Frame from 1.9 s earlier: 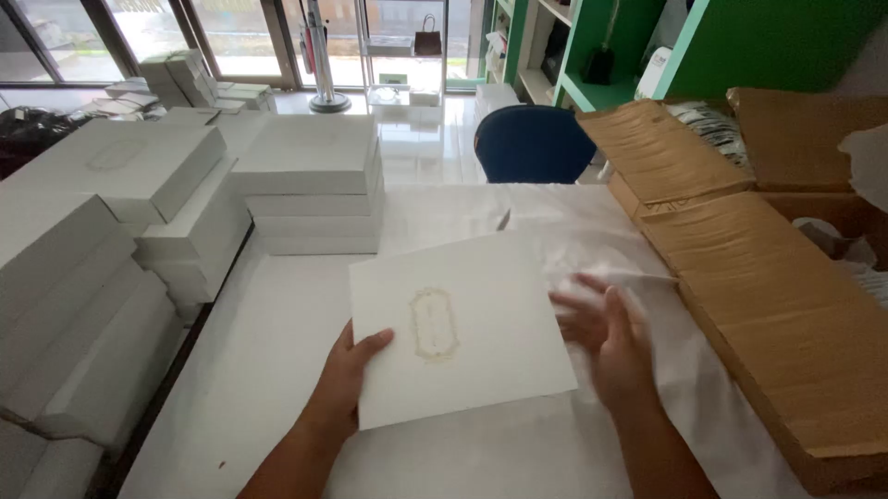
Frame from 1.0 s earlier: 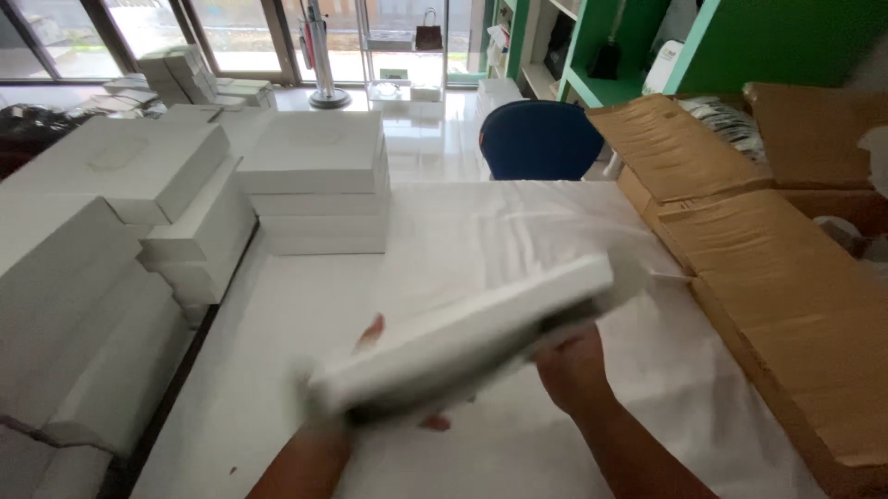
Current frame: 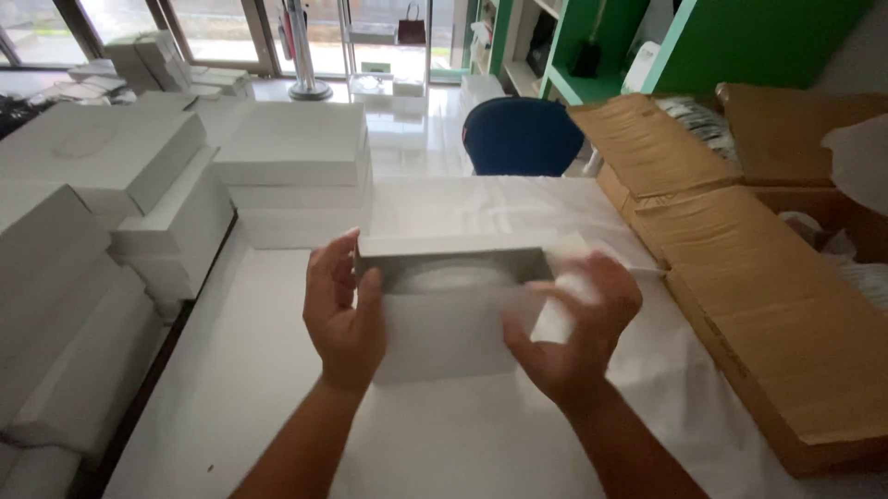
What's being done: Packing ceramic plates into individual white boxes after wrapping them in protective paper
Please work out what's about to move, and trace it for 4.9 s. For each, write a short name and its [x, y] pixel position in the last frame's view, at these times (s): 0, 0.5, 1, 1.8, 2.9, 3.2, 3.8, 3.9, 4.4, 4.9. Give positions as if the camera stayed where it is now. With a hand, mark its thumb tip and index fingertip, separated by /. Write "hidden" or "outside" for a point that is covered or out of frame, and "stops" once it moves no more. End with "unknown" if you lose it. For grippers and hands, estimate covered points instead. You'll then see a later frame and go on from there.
white box with gold emblem: [451, 305] [458, 308] [458, 303] [461, 323] [458, 325] [468, 318] [465, 322] [484, 320] [486, 384] [457, 410]
left hand: [372, 276]/[353, 237] [393, 301]/[390, 309] [376, 299]/[381, 240] [377, 338]/[386, 315] [432, 356]/[413, 321] [436, 341]/[425, 322] [435, 329]/[429, 329] [437, 328]/[429, 326] [434, 401]/[421, 424] [362, 464]/[354, 449]
right hand: [499, 311]/[540, 288] [496, 332]/[585, 287] [557, 277]/[574, 256] [556, 317]/[554, 309] [510, 354]/[529, 317] [503, 334]/[518, 324] [504, 333]/[493, 324] [537, 327]/[547, 311] [604, 342]/[540, 349] [547, 431]/[523, 399]

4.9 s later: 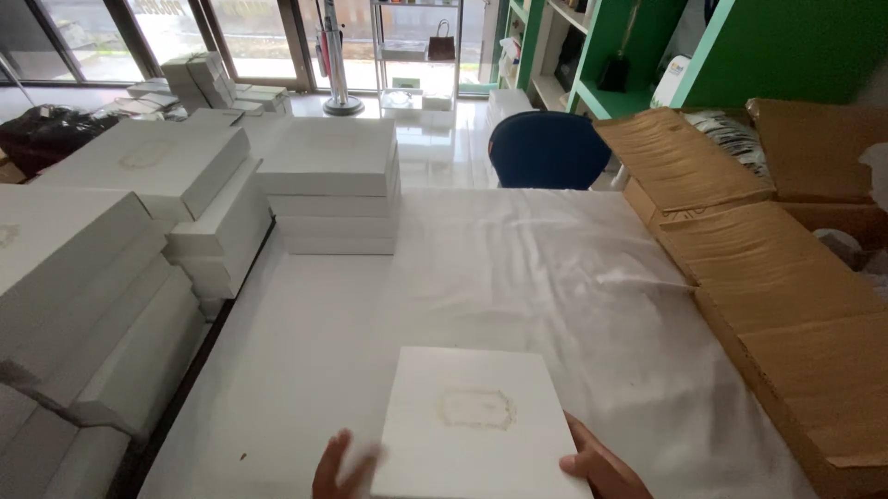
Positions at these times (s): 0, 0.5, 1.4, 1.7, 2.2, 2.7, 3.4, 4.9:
white box with gold emblem: [475, 420] [457, 387] [346, 118] [341, 131] [338, 134] [334, 135] [343, 134] [343, 134]
left hand: [380, 468]/[374, 452] [395, 435]/[373, 388] [340, 290]/[358, 299] [339, 290]/[356, 303] [351, 297]/[353, 319] [356, 300]/[360, 312] [357, 302]/[362, 309] [236, 309]/[239, 310]
right hand: [564, 446]/[541, 414] [545, 423]/[544, 370] [367, 112]/[386, 116] [363, 124]/[378, 133] [354, 118]/[389, 146] [337, 172]/[369, 115] [344, 177]/[373, 124] [350, 361]/[334, 336]

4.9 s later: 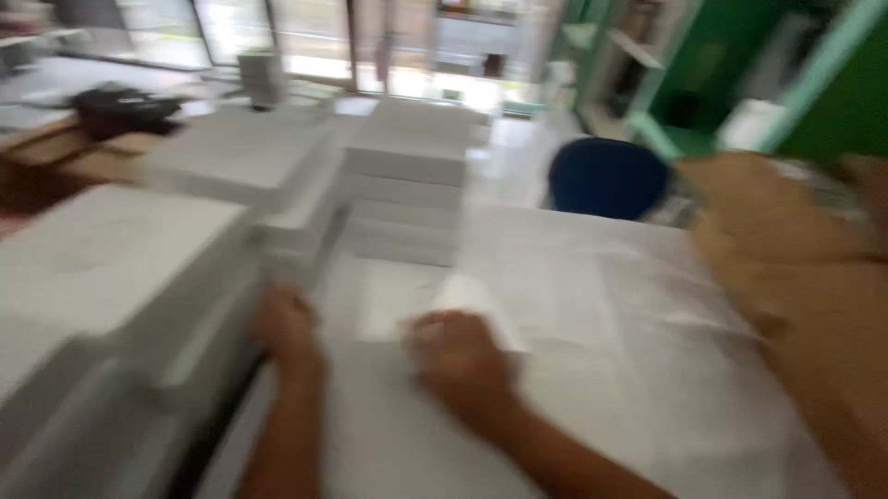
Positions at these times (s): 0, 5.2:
white box with gold emblem: [402, 308] [414, 335]
right hand: [413, 362]/[402, 336] outside

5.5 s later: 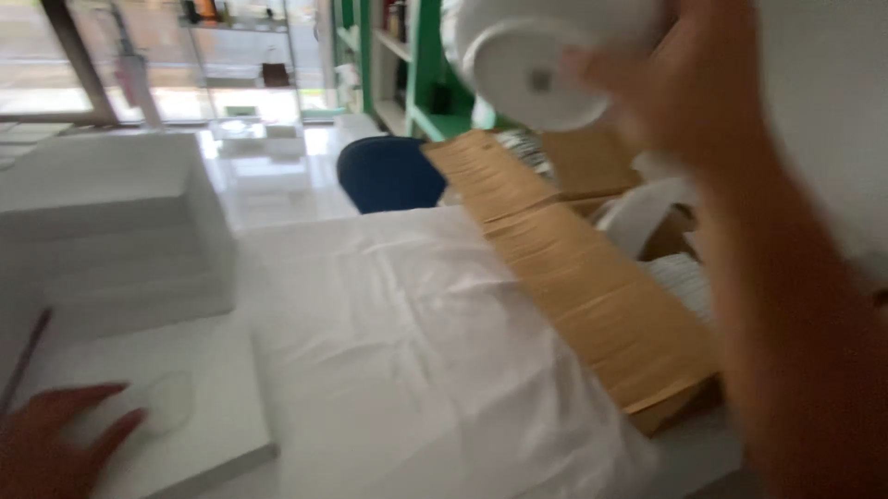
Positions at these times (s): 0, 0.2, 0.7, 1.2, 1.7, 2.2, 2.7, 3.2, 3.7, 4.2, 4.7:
blue floral ceramic plate: hidden [352, 188] [333, 394] [350, 408] [359, 415] [368, 398] [407, 266] [412, 296] [389, 295] stops
blue floral ceramic plate: [532, 143] [376, 206] [363, 394] [372, 410] stops
translucent white wrapping paper: hidden hidden hidden hidden hidden hidden [371, 412] [378, 413] [366, 389] [345, 335] [375, 400]
left hand: [138, 414]/[121, 388] [171, 442]/[146, 390] [158, 470]/[145, 402] [156, 457]/[140, 397] [171, 410]/[141, 400] [269, 349]/[259, 362] [345, 384]/[305, 378] [314, 385]/[300, 392] [302, 362]/[303, 366] [280, 385]/[285, 377] [302, 468]/[302, 471]

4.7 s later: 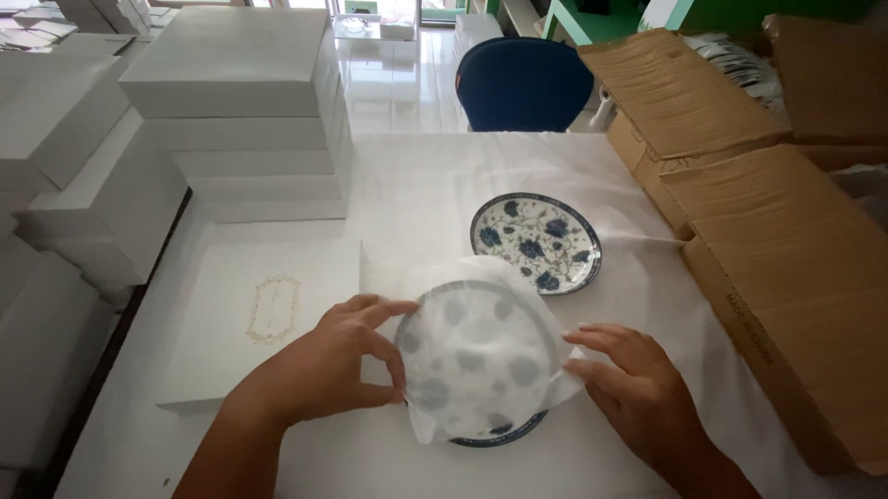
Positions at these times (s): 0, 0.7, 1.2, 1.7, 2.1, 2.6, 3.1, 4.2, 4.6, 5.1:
blue floral ceramic plate: [536, 244] [536, 244] [536, 244] [536, 244] [536, 244] [536, 244] [536, 244] [517, 245] [480, 349] [476, 359]
translucent white wrapping paper: [481, 349] [476, 356] [476, 355] [477, 355] [476, 358] [478, 359] [480, 356] [476, 361] [501, 369] [535, 381]
left hand: [401, 401]/[400, 405] [408, 316]/[414, 276] [479, 451]/[437, 297] [464, 471]/[429, 295] [472, 456]/[423, 292] [464, 458]/[407, 295] [465, 456]/[408, 293] [453, 444]/[396, 287] [448, 458]/[411, 294] [436, 464]/[405, 300]
right hand: [582, 370]/[569, 369] [583, 378]/[551, 333] [506, 427]/[518, 334] [527, 439]/[529, 375] [550, 433]/[553, 435] [553, 427]/[555, 429] [529, 297]/[546, 320] [594, 265]/[579, 259] [556, 343]/[551, 311] [545, 357]/[539, 317]

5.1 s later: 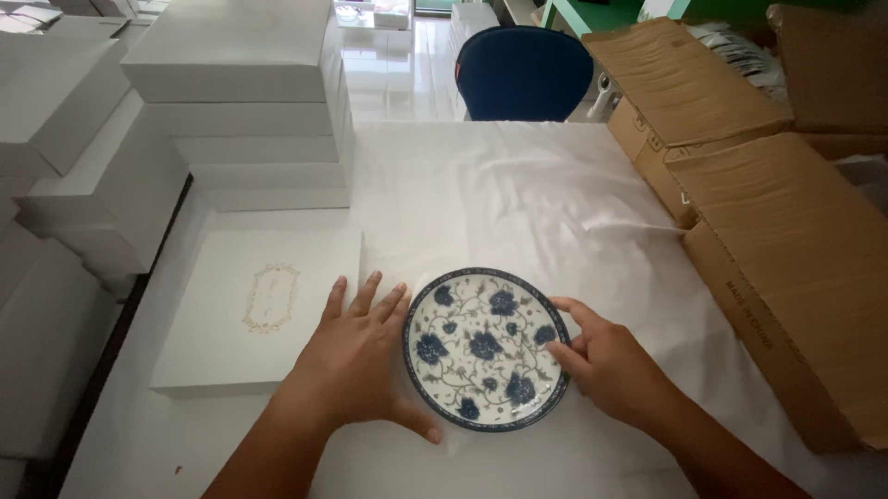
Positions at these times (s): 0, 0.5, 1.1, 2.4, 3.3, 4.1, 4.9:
white box with gold emblem: [264, 304] [264, 304] [264, 304] [293, 308] [423, 399] [445, 439] [455, 464]
blue floral ceramic plate: [486, 347] [492, 345] [491, 337] [537, 272] stops
blue floral ceramic plate: [486, 353] [492, 351] [491, 343] [537, 279] stops
translucent white wrapping paper: [543, 368] [580, 380] [581, 381] [589, 333] stops
left hand: [443, 451]/[410, 289] [429, 343]/[428, 278] [426, 325]/[423, 260] [309, 415]/[278, 325] [356, 402]/[343, 376] outside/[394, 437] [365, 425]/[342, 468]
right hand: [550, 345]/[543, 306] [539, 314]/[519, 312] [535, 325]/[521, 311] [382, 416]/[378, 351] [494, 416]/[478, 347] [492, 483]/[455, 443] outside/[573, 400]

